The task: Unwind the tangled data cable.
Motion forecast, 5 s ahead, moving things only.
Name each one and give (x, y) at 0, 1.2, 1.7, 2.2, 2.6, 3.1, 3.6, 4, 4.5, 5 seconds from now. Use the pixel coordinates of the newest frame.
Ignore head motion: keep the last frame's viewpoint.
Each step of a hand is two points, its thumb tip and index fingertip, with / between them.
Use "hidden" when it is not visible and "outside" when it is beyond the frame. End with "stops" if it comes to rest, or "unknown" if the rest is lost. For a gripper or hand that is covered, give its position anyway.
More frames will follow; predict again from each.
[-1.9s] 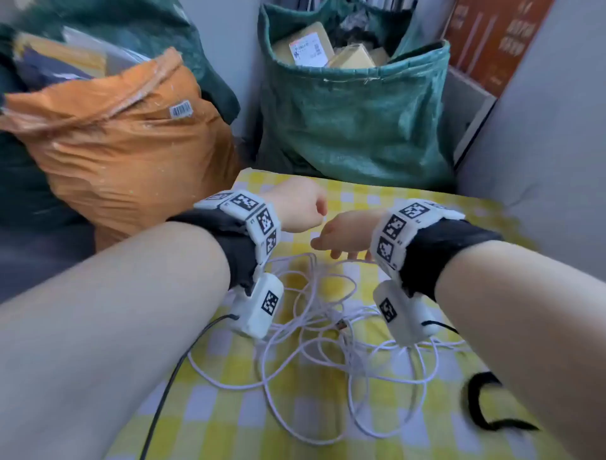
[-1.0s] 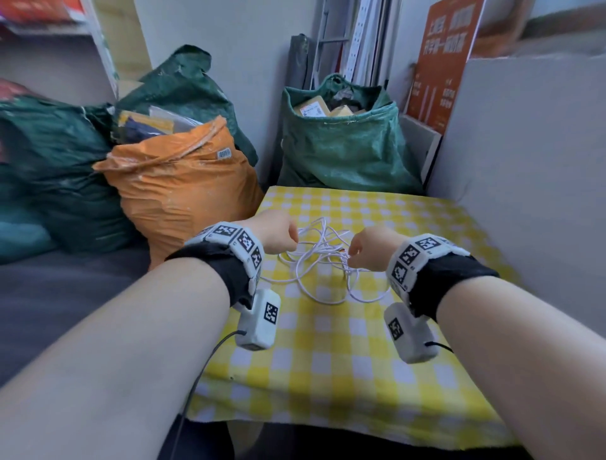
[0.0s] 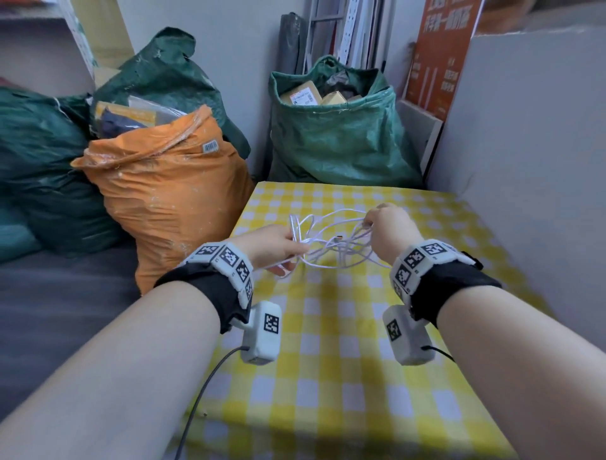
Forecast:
white data cable: (333, 243) (327, 271) (332, 274) (331, 276) (330, 272) (345, 260) (359, 275) (351, 278) (340, 272) (343, 269)
left hand: (309, 248)/(299, 255) (252, 233)/(264, 239) (303, 248)/(310, 240) (307, 245)/(309, 252) (307, 219)/(307, 229) (263, 143)/(270, 151) (272, 174)/(281, 181) (268, 178)/(279, 185) (284, 194)/(284, 189) (341, 254)/(344, 248)
right hand: (380, 231)/(364, 223) (357, 239)/(357, 248) (348, 257)/(342, 254) (344, 265)/(331, 258) (324, 229)/(320, 240) (359, 233)/(364, 240) (363, 232)/(363, 242) (355, 227)/(352, 242) (338, 214)/(336, 228) (330, 212)/(340, 219)

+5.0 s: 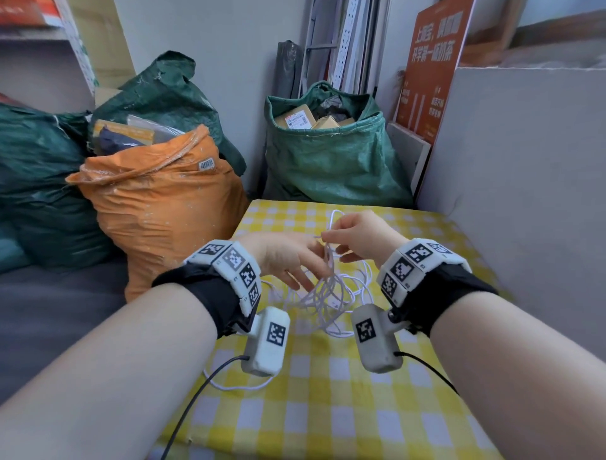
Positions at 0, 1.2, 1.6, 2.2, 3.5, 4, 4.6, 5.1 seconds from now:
white data cable: (333, 289) (326, 302) (329, 297) (351, 297) (339, 298) (345, 293) (351, 283) (356, 287)
left hand: (331, 275)/(334, 269) (311, 291)/(310, 289) (309, 266)/(321, 262) (355, 276)/(358, 272) (332, 280)/(332, 284) (357, 271)/(353, 274) (385, 200)/(389, 203) (355, 244)/(357, 250)
right hand: (320, 233)/(330, 240) (365, 311)/(370, 307) (372, 296)/(375, 297) (379, 259)/(376, 264) (428, 244)/(415, 243) (429, 209)/(409, 201) (362, 240)/(362, 247) (408, 179)/(399, 183)

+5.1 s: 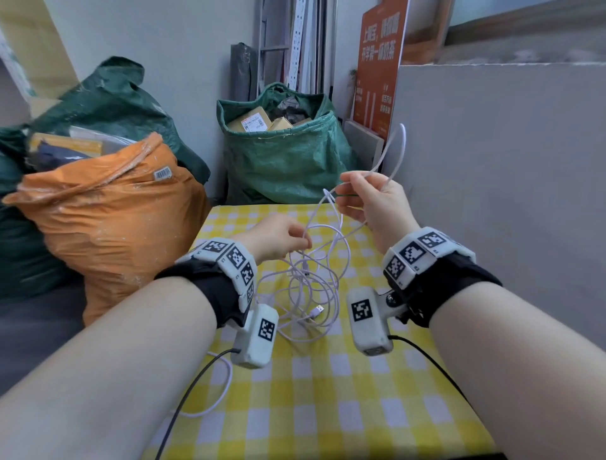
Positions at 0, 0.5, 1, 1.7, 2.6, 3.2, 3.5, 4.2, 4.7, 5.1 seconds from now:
white data cable: (311, 285) (310, 286) (313, 291) (310, 293) (304, 289) (303, 289) (305, 287) (298, 278) (297, 280) (291, 286)
left hand: (308, 243)/(310, 248) (332, 212)/(331, 233) (323, 233)/(315, 212) (309, 309)/(302, 310) (283, 283)/(287, 287) (279, 290)/(294, 277) (286, 290)/(299, 275) (285, 272)/(288, 270) (282, 272)/(291, 270) (276, 231)/(271, 238)
right hand: (349, 175)/(340, 180) (361, 207)/(350, 226) (382, 207)/(380, 215) (345, 248)/(338, 244) (346, 269)/(348, 274) (337, 275)/(337, 271) (337, 274)/(336, 277) (330, 271)/(333, 264) (309, 254)/(318, 279) (297, 264)/(297, 265)

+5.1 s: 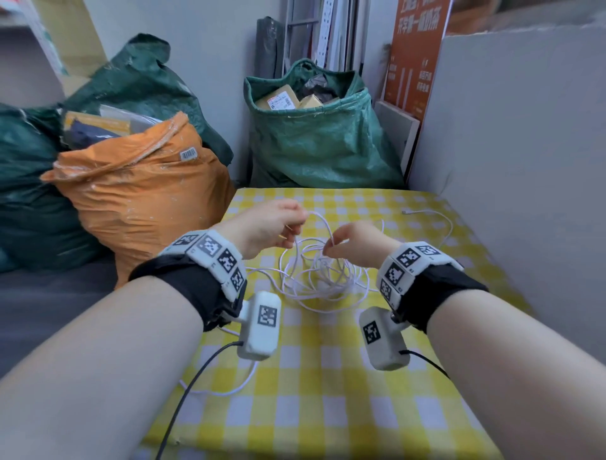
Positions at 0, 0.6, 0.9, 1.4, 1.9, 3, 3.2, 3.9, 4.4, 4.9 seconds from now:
white data cable: (322, 273) (322, 275) (330, 276) (330, 277) (328, 277) (328, 272) (330, 271) (326, 272) (332, 274) (334, 277)
left hand: (308, 215)/(303, 222) (316, 218)/(316, 219) (231, 171)/(238, 186) (307, 196)/(315, 196) (216, 178)/(222, 182) (302, 226)/(291, 218) (300, 236)/(297, 242) (317, 208)/(310, 222) (257, 211)/(261, 222) (326, 167)/(336, 190)
right hand: (328, 250)/(327, 251) (317, 227)/(319, 239) (357, 239)/(357, 249) (326, 218)/(328, 228) (342, 226)/(342, 244) (345, 190)/(339, 203) (352, 183)/(345, 194) (318, 211)/(311, 197) (448, 173)/(439, 181) (308, 236)/(306, 238)

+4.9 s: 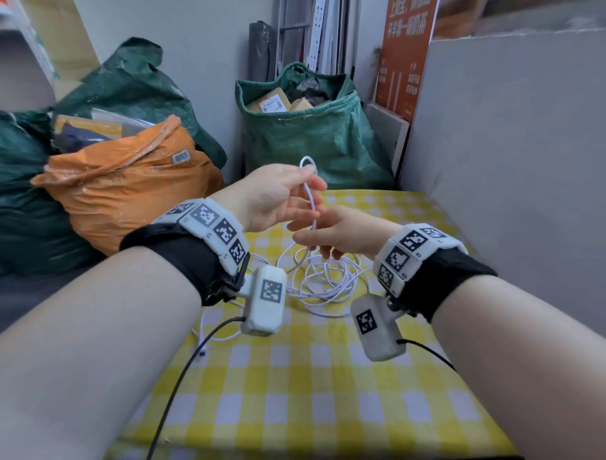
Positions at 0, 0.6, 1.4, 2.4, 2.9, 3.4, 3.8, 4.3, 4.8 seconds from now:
white data cable: (322, 275) (333, 275) (330, 273) (313, 258) (313, 263) (282, 264) (296, 270) (282, 254) (280, 251)
left hand: (312, 168)/(323, 190) (340, 242)/(339, 248) (325, 287)/(320, 276) (313, 210)/(316, 230) (324, 217)/(324, 232) (281, 204)/(286, 217) (314, 213)/(314, 222) (294, 201)/(294, 205) (281, 202)/(281, 215)
right hand: (296, 235)/(294, 238) (424, 164)/(409, 168) (362, 274)/(356, 263) (384, 208)/(373, 195) (330, 204)/(329, 216) (404, 215)/(406, 216) (322, 199)/(329, 210) (361, 185)/(373, 196) (394, 197)/(398, 205)

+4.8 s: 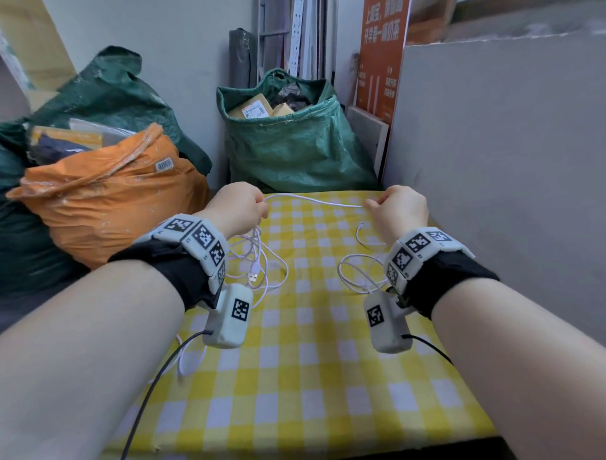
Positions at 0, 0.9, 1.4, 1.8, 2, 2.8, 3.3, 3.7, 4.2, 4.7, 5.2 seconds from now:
white data cable: (265, 254) (260, 249) (268, 249) (259, 248) (257, 249) (284, 256) (277, 257) (255, 252) (251, 241) (262, 245) (244, 232)
left hand: (264, 205)/(265, 219) (268, 222)/(261, 232) (281, 212)/(279, 220) (261, 218)/(255, 221) (261, 224)/(257, 225) (270, 232)/(269, 249) (262, 238)/(263, 248) (213, 180)/(218, 186) (242, 189)/(242, 199) (283, 195)/(283, 203) (247, 186)/(242, 204)
right hand: (374, 197)/(378, 204) (355, 165)/(353, 179) (312, 196)/(302, 200) (351, 173)/(349, 191) (365, 190)/(358, 198) (349, 168)/(342, 179) (377, 163)/(367, 171) (394, 165)/(383, 173) (409, 188)/(403, 192) (310, 182)/(309, 195) (383, 180)/(378, 186)

